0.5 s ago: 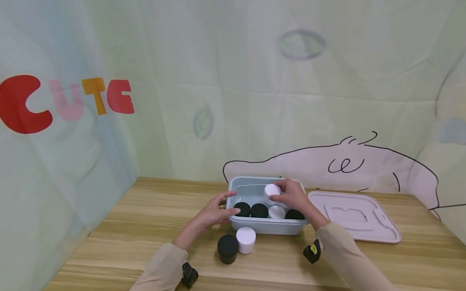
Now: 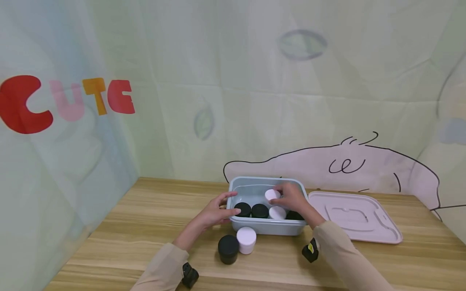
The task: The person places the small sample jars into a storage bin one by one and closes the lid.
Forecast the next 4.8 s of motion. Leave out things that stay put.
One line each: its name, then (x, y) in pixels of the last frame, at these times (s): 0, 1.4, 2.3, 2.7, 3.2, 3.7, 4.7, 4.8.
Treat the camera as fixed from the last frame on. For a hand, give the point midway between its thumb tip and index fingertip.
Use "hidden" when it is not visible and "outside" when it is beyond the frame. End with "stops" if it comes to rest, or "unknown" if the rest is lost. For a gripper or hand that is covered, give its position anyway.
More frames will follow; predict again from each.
black sample jar: (228, 249) (228, 249) (228, 249) (228, 249) (228, 249) (227, 250) (257, 203) (259, 199)
right hand: (262, 198) (257, 201) (222, 236) (217, 241) (216, 244) (216, 243) (245, 197) (248, 192)

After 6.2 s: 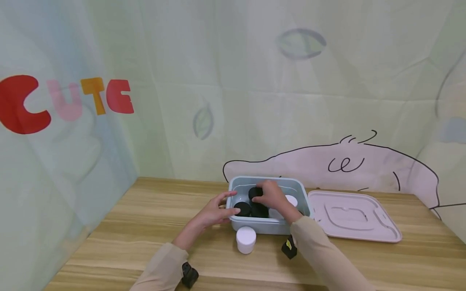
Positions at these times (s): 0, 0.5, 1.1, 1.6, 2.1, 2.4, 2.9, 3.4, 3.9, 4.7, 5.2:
white sample jar: (246, 240) (246, 240) (246, 240) (246, 240) (246, 240) (246, 240) (246, 240) (243, 242) (241, 244) (251, 198) (248, 189)
right hand: (245, 194) (244, 197) (250, 191) (255, 196) (250, 221) (248, 236) (243, 239) (235, 240) (230, 241) (240, 194) (237, 184)

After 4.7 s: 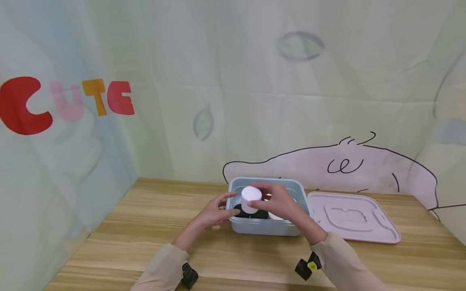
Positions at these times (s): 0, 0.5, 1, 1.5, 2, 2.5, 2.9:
white sample jar: (250, 199) (248, 190) (242, 192) (240, 197) stops
right hand: (240, 195) (237, 185) (231, 192) (233, 198) (232, 199) (251, 186) unknown

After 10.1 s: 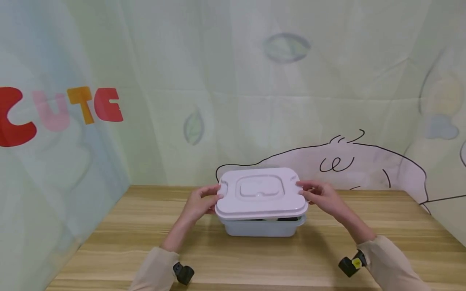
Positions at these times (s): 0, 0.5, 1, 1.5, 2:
right hand: (288, 188) (286, 191) (285, 194) (285, 197) (288, 197)

